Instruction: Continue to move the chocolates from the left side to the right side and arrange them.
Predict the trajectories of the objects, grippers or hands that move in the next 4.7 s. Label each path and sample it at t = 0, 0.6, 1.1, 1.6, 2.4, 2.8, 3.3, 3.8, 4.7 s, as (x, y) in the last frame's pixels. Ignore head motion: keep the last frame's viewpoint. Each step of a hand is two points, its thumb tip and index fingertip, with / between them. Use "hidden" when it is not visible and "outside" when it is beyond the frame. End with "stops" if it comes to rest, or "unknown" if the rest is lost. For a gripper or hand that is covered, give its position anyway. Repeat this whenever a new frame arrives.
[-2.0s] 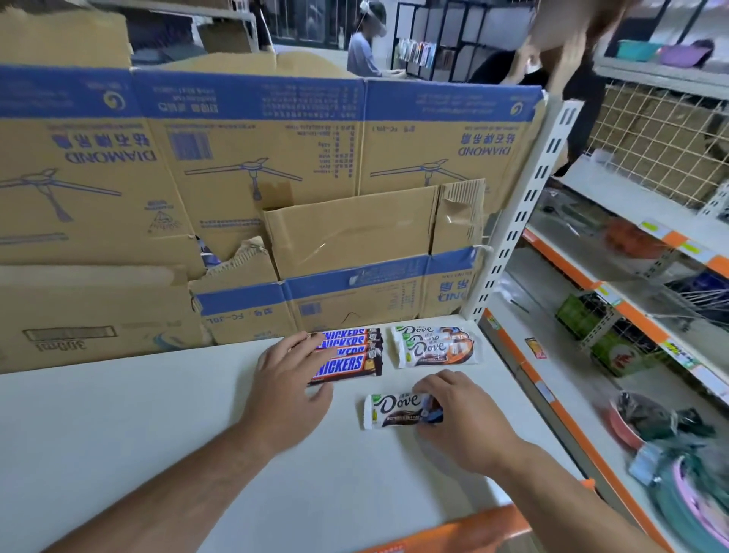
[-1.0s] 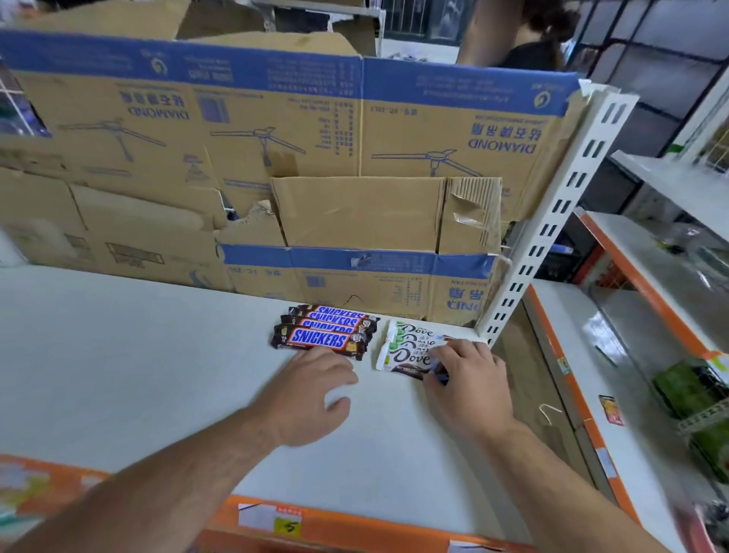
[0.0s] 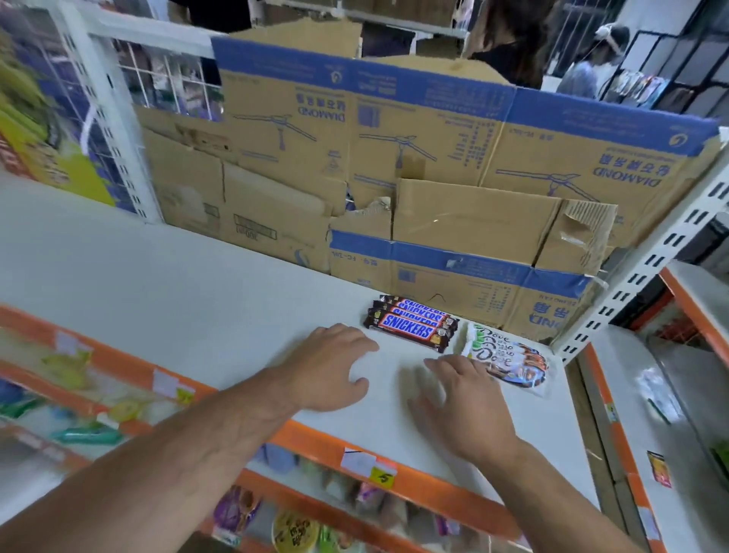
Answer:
Snickers bar: hidden hidden hidden outside outside outside outside outside (159, 323)
white Dove bar with blue end: hidden hidden hidden outside outside outside outside outside (76, 389)
left hand: (366, 378)/(376, 345) (11, 327)/(22, 278) outside outside outside outside outside outside (170, 347)/(195, 325)
right hand: (417, 399)/(426, 371) (43, 344)/(88, 294) outside outside outside outside outside outside (105, 452)/(137, 409)

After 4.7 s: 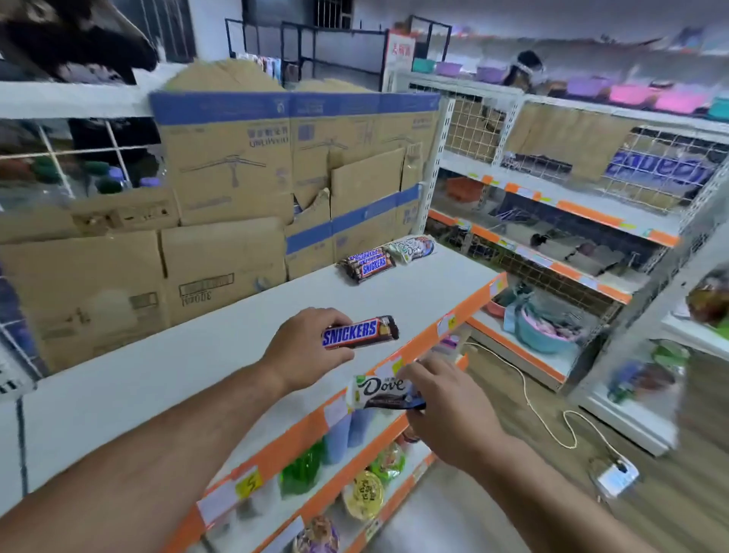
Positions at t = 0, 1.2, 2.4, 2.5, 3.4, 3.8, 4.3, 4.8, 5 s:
Snickers bar: (358, 332) (384, 268) (379, 265) stops
white Dove bar with blue end: (387, 392) (438, 258) (436, 254) (437, 251) (441, 232) (444, 230) (454, 224) (455, 243) hidden
left hand: (352, 356)/(352, 328) (384, 275)/(377, 262) (378, 273)/(376, 259) (388, 275)/(386, 263) (414, 278)/(407, 272) (415, 278)/(408, 272) (417, 282)/(399, 276) (344, 354)/(310, 338) (275, 432)/(229, 414)
right hand: (417, 411)/(399, 381) (439, 276)/(422, 270) (440, 273)/(422, 266) (440, 269)/(424, 263) (430, 253)/(420, 244) (431, 253)/(420, 244) (435, 269)/(423, 258) (385, 346)/(363, 330) (332, 406)/(295, 384)

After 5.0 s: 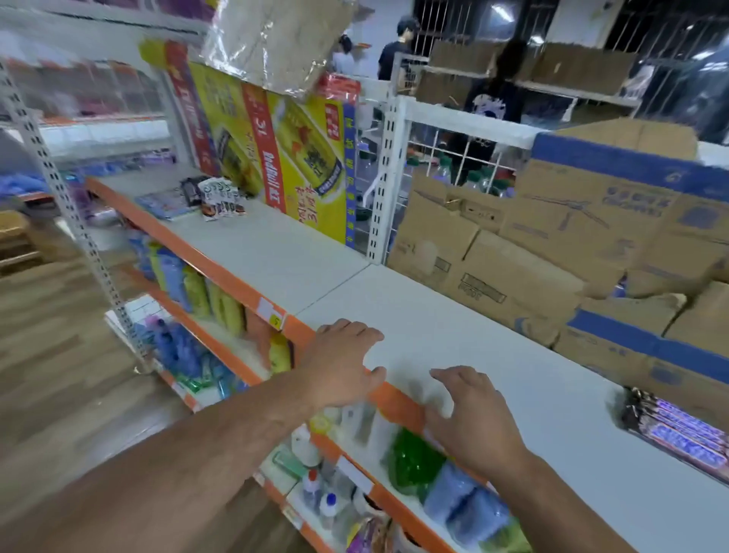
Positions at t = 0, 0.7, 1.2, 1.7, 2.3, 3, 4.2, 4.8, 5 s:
Snickers bar: hidden hidden (179, 170) (183, 185) (178, 181) (214, 218) (522, 373) (634, 420) (670, 438)
white Dove bar with orange end: hidden hidden (198, 183) (188, 180) (193, 184) (208, 232) (501, 404) (608, 441) (656, 460)
left hand: (384, 366)/(384, 332) (235, 261)/(235, 243) (194, 213)/(198, 200) (174, 196)/(194, 187) (182, 194)/(194, 191) (213, 232)/(230, 221) (501, 379)/(523, 372) (614, 425)/(631, 411) (650, 442)/(666, 427)
right hand: (423, 406)/(429, 371) (257, 272)/(266, 259) (219, 225)/(229, 215) (186, 199)/(209, 196) (204, 206)/(219, 197) (227, 261)/(240, 243) (508, 452)/(531, 431) (616, 494)/(630, 471) (662, 510)/(668, 485)

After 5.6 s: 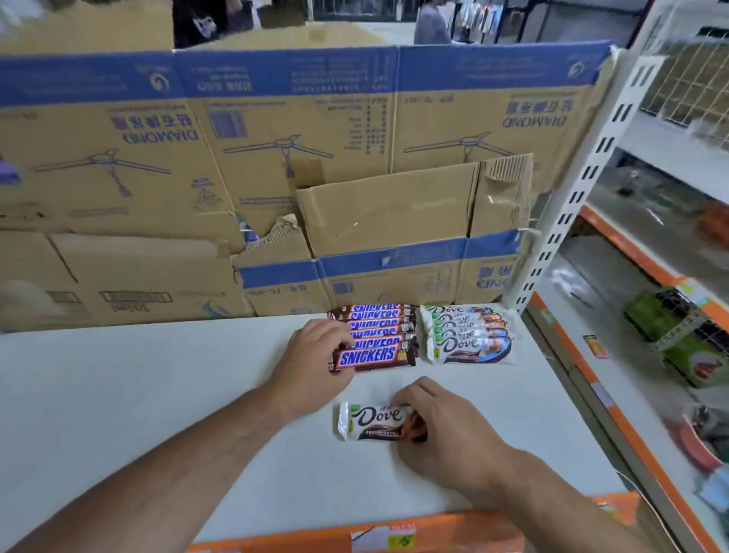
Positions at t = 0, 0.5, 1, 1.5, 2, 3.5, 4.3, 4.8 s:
white Dove bar with orange end: (382, 422) (380, 421) (406, 411) (466, 358) (467, 356) hidden hidden hidden
left hand: (351, 367)/(351, 344) (353, 361)/(356, 340) (353, 368)/(360, 349) (404, 395)/(406, 386) (406, 394)/(406, 383) outside outside outside
right hand: (405, 442)/(392, 406) (404, 441)/(390, 404) (430, 431)/(418, 400) (486, 380)/(471, 346) (487, 368)/(475, 345) outside outside outside

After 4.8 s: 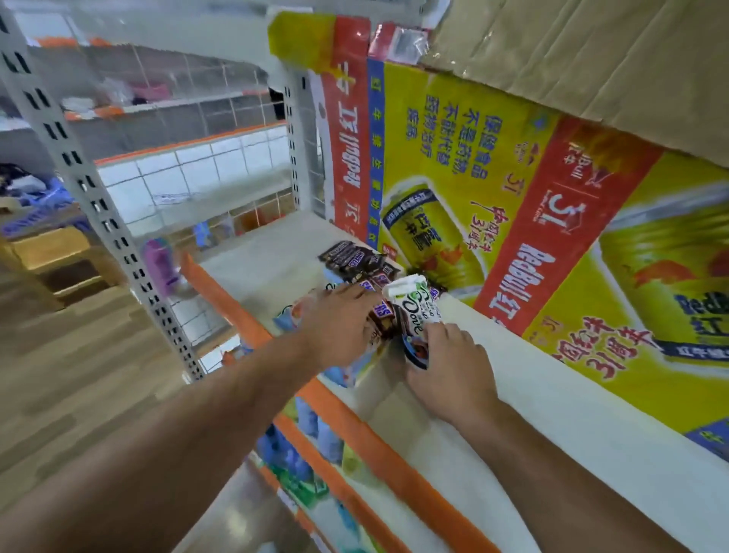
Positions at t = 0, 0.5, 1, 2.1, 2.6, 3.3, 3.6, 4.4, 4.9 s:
Snickers bar: (379, 311) (364, 298) (415, 329) hidden hidden hidden hidden hidden hidden
white Dove bar with blue end: (415, 332) (401, 315) (451, 387) hidden hidden hidden hidden hidden hidden
left hand: (369, 324)/(380, 298) (357, 304)/(370, 291) (414, 331)/(424, 319) unknown
right hand: (400, 357)/(421, 334) (404, 349)/(434, 330) (466, 428)/(482, 399) unknown

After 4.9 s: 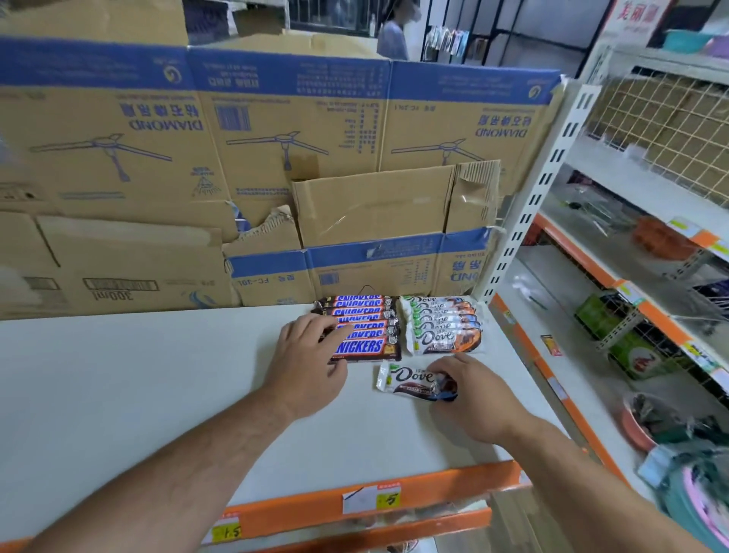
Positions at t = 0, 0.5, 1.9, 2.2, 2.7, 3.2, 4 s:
white Dove bar with blue end: (416, 381) (444, 352) (446, 349) (446, 349) hidden hidden hidden
left hand: (340, 361)/(345, 329) (387, 403)/(390, 385) (279, 442)/(266, 395) (22, 530)/(12, 459) outside outside outside
right hand: (437, 405)/(427, 373) (462, 376)/(454, 341) (342, 444)/(344, 420) (112, 516)/(123, 442) outside outside outside

